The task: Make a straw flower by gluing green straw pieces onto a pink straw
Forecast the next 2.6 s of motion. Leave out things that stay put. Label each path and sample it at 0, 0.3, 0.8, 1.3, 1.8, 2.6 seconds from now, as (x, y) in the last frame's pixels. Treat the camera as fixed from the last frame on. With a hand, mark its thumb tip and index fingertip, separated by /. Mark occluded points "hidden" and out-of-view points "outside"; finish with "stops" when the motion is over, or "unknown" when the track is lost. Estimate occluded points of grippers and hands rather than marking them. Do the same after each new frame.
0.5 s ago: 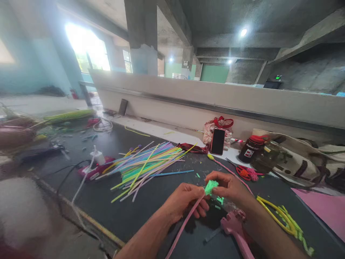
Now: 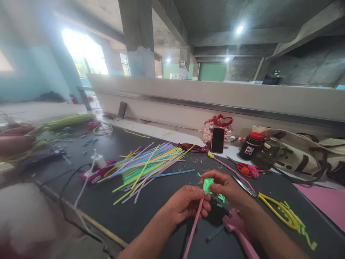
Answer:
pink straw with green flower head: (200, 208) (200, 208) (178, 185) (175, 181) (189, 179) (192, 195)
left hand: (205, 193)/(211, 201) (207, 195)/(209, 203) (202, 185)/(199, 172) (196, 180)/(194, 175) (202, 189)/(197, 195) (203, 170)/(204, 160)
right hand: (210, 189)/(203, 179) (213, 188)/(206, 178) (211, 172)/(208, 174) (202, 186)/(201, 171) (212, 182)/(210, 173) (270, 204)/(265, 196)

